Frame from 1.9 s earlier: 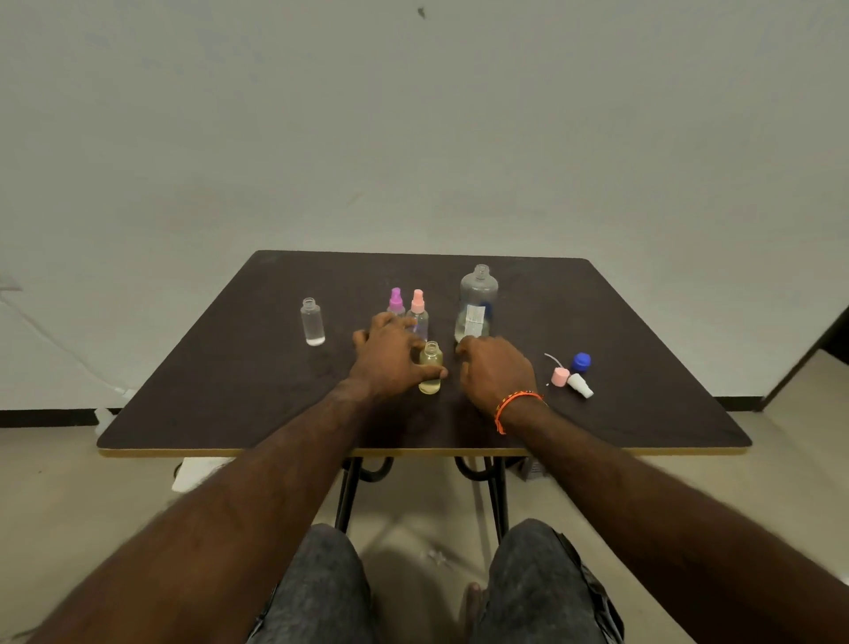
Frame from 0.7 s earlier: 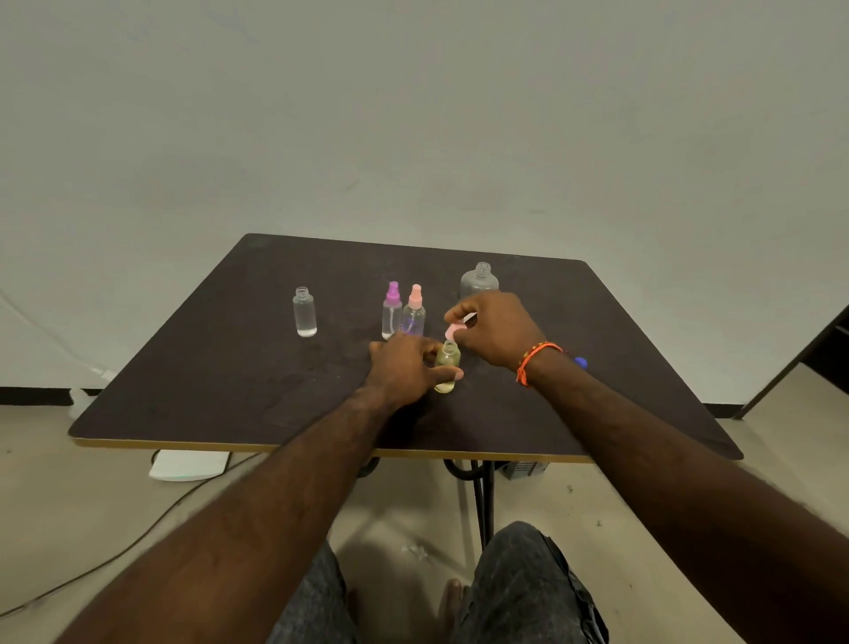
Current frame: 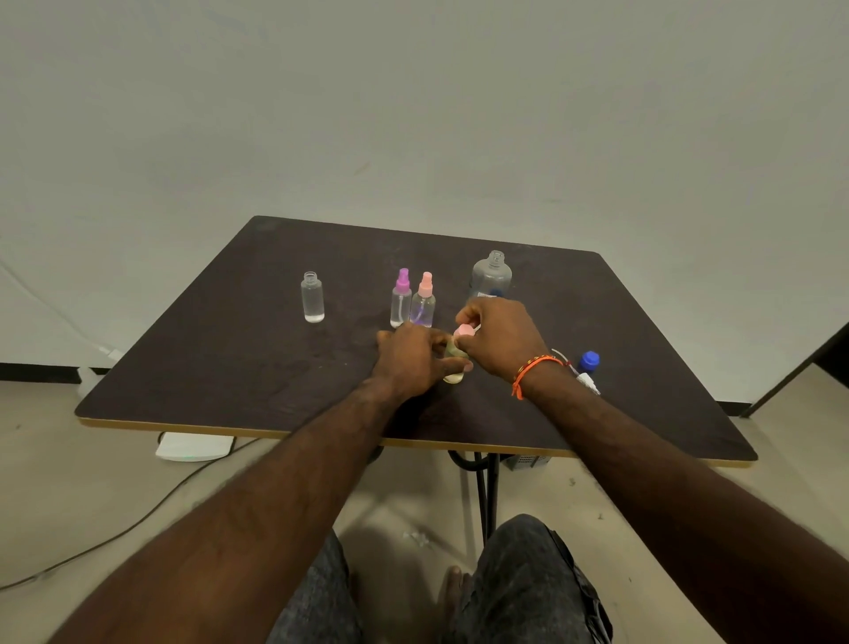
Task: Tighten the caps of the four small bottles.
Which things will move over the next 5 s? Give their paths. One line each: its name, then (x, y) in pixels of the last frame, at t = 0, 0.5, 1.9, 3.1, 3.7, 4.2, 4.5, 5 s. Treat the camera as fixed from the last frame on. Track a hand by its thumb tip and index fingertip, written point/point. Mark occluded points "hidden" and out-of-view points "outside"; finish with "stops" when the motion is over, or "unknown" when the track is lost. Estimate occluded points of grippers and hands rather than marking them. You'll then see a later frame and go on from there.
small bottle of yellow liquid: (455, 363) (453, 360) (455, 361) (447, 357) (374, 317) (374, 303) stops
pink screw cap: (463, 332) (462, 325) (460, 333) (452, 332) (374, 293) (375, 281) stops
left hand: (466, 355)/(450, 345) (466, 354)/(448, 348) (466, 358)/(451, 347) (454, 358)/(440, 355) (382, 321)/(361, 297) (380, 307)/(363, 281) (353, 294)/(352, 252) (320, 302)/(305, 293)
right hand: (461, 334)/(459, 322) (444, 327)/(473, 324) (468, 335)/(456, 322) (455, 351)/(457, 337) (388, 323)/(378, 312) (385, 323)/(375, 304) (389, 320)/(382, 296) (343, 338)/(334, 298)

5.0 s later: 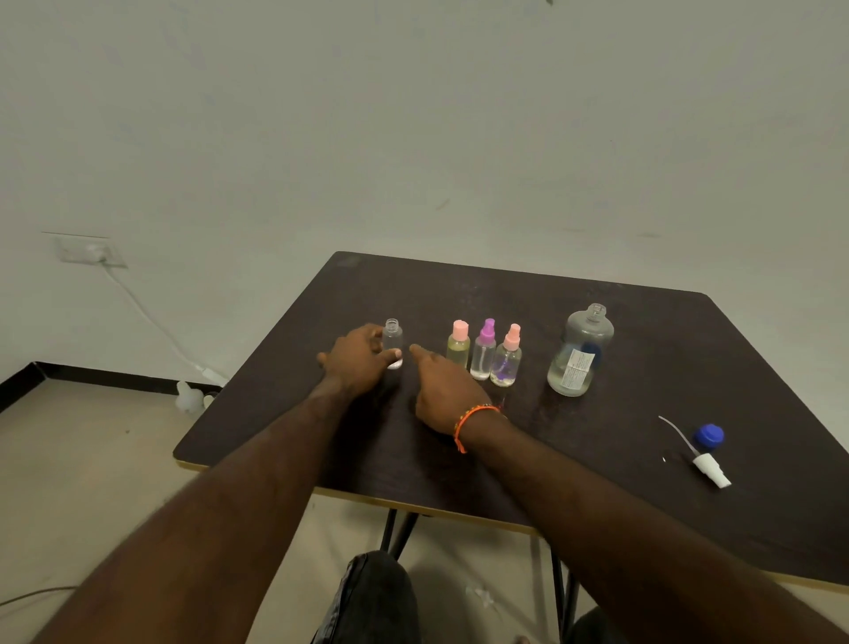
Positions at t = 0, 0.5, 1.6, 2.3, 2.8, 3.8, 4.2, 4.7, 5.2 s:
small clear bottle: (391, 344) (439, 393) (543, 421) (543, 421) (545, 422) (543, 424) stops
white spray nozzle with tube: (711, 470) (711, 470) (696, 456) (630, 352) (579, 371) (559, 389) (558, 396) stops
left hand: (400, 349)/(385, 338) (452, 405)/(433, 390) (554, 439)/(539, 417) (553, 436)/(537, 415) (552, 437)/(536, 416) (549, 438)/(535, 419) (548, 438)/(531, 424) stops
right hand: (423, 392)/(415, 347) (460, 414)/(452, 368) (687, 465)/(709, 465) (630, 359)/(630, 369) (580, 380)/(574, 389) (557, 396)/(553, 390) (537, 411)/(557, 366) (531, 424)/(560, 354) (545, 424)/(561, 365)

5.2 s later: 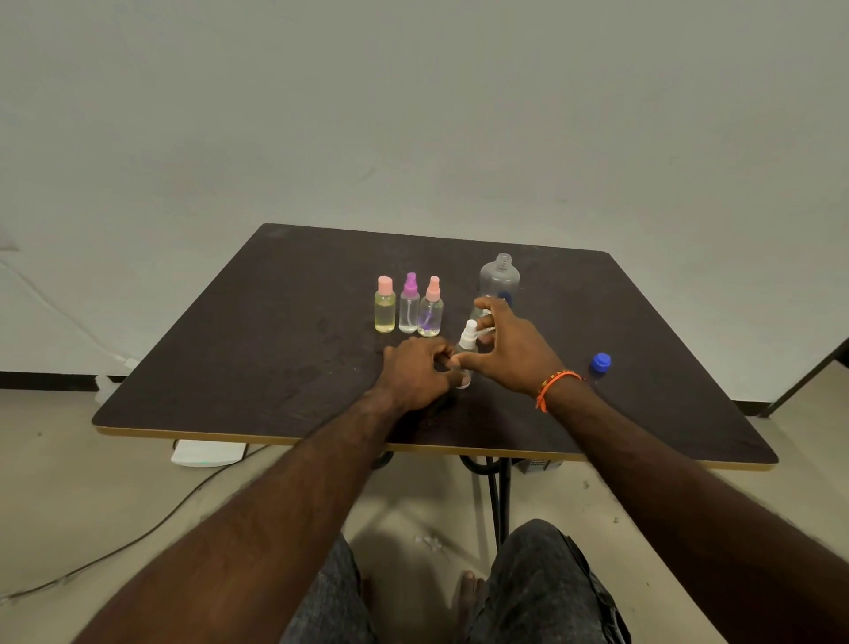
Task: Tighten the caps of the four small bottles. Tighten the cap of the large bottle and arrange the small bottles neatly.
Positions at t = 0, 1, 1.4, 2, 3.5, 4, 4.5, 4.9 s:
small clear bottle: (463, 368) (463, 365) (464, 364) (376, 347) hidden (355, 308) stops
white spray nozzle with tube: (468, 333) (468, 332) (469, 331) (375, 318) (353, 277) stops
large clear labeled bottle: (497, 285) (497, 285) (497, 285) (497, 285) (497, 285) (497, 285) (518, 308) (516, 339)
left hand: (468, 376)/(452, 367) (467, 377)/(450, 364) (468, 377)/(451, 364) (379, 356)/(365, 345) (414, 321)/(395, 277) (528, 312)/(480, 258) (527, 312)/(499, 276) (532, 347)/(504, 299)
right hand: (459, 357)/(473, 306) (463, 349)/(471, 311) (460, 348)/(475, 328) (380, 345)/(379, 323) (501, 323)/(504, 311) (574, 341)/(578, 321) (586, 363)/(589, 364) (549, 301)/(550, 302)

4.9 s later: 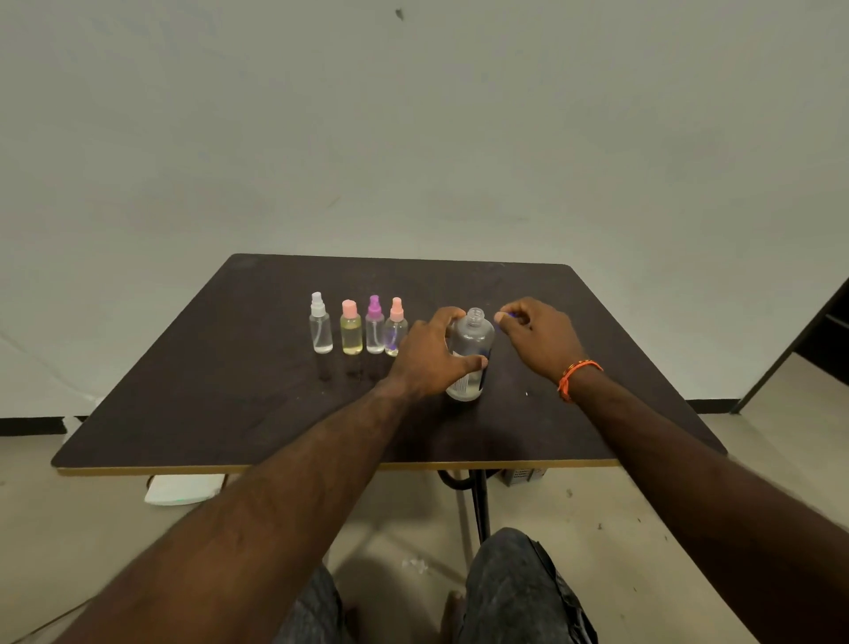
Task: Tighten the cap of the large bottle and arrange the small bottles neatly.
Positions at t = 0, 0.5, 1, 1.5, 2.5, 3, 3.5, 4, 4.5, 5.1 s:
right hand: (502, 316)/(503, 317) (475, 307)/(475, 301) (482, 319)/(472, 302) (471, 317)/(464, 312) (456, 309)/(483, 314) (464, 312)/(487, 311) (484, 318)/(471, 301) (469, 328)/(503, 314) (468, 316)/(498, 316) (457, 329)/(482, 311)

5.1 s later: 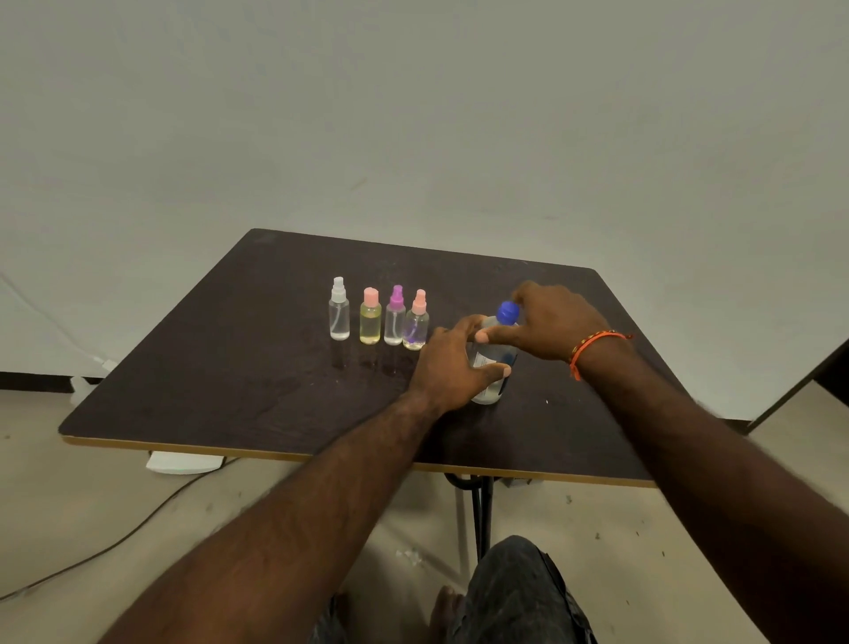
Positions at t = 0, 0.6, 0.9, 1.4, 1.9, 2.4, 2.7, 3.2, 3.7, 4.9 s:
small bottle of yellow liquid: (369, 324) (369, 324) (369, 324) (369, 324) (369, 324) (369, 324) (364, 321) (362, 321) (362, 321) (349, 307)
pink screw cap: (370, 296) (370, 296) (370, 296) (370, 296) (370, 296) (370, 296) (365, 296) (363, 295) (363, 294) (349, 285)
small clear bottle: (338, 319) (338, 319) (338, 319) (338, 319) (338, 319) (338, 316) (344, 317) (339, 315) (341, 316) (331, 301)
small spray bottle with purple top: (394, 315) (394, 315) (394, 315) (394, 315) (394, 315) (394, 315) (385, 313) (382, 311) (383, 312) (368, 298)
small spray bottle with pink top: (417, 320) (417, 320) (417, 320) (417, 320) (416, 317) (415, 315) (407, 314) (404, 313) (404, 313) (389, 298)
left hand: (506, 368)/(483, 321) (508, 368)/(484, 323) (506, 370)/(484, 323) (499, 375)/(462, 317) (375, 336)/(339, 308) (368, 331)/(327, 289) (372, 333)/(347, 300) (360, 329)/(339, 297) (359, 328)/(344, 307) (357, 322)/(333, 285)
right hand: (485, 329)/(512, 312) (484, 327)/(497, 300) (494, 316)/(504, 309) (473, 298)/(506, 274) (381, 347)/(403, 290) (387, 337)/(445, 295) (381, 332)/(418, 294) (380, 330)/(413, 296) (396, 331)/(407, 309) (368, 318)/(394, 291)

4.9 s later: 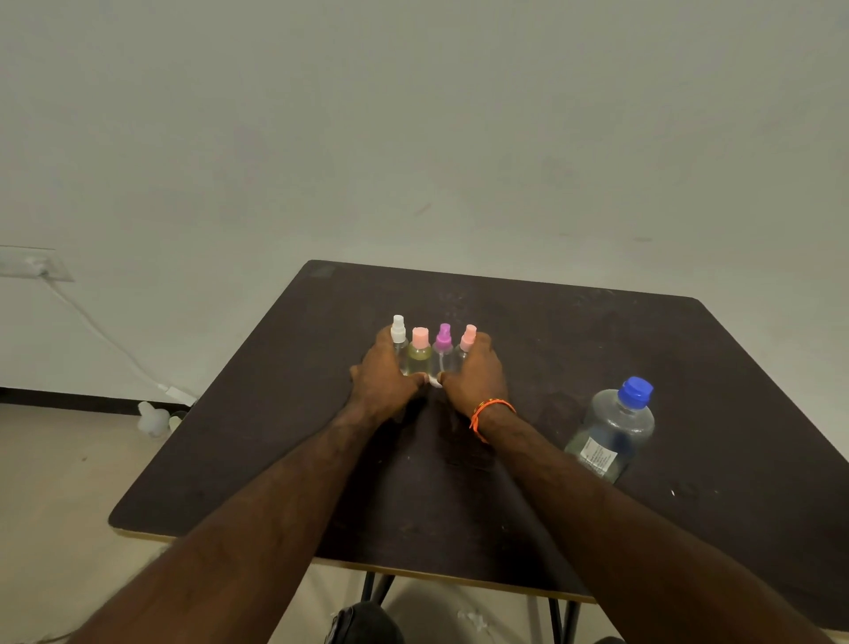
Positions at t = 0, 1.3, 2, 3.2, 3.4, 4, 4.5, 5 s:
small bottle of yellow liquid: (419, 361) (407, 293) (405, 278) stops
pink screw cap: (421, 337) (406, 271) (407, 256) stops
small clear bottle: (399, 355) (389, 290) (389, 274) stops
white spray nozzle with tube: (398, 328) (391, 271) (393, 255) stops
blue screw cap: (635, 392) (635, 392) (635, 392) (635, 392) (635, 392) (635, 392) (635, 392) (644, 376)
small spray bottle with purple top: (442, 352) (422, 289) (422, 272) stops
small spray bottle with pink top: (464, 349) (439, 292) (440, 275) stops
left hand: (428, 378)/(399, 332) (404, 304)/(401, 279) (402, 289)/(401, 269) (393, 315)/(360, 262) (404, 333)/(379, 281) (500, 425)/(483, 336) (591, 491)/(567, 385) (606, 435)/(591, 380)
right hand: (441, 374)/(469, 340) (418, 304)/(433, 283) (422, 290)/(439, 271) (442, 311)/(464, 277) (449, 330)/(460, 291) (544, 372)/(548, 320) (627, 482)/(664, 406) (603, 454)/(631, 406)

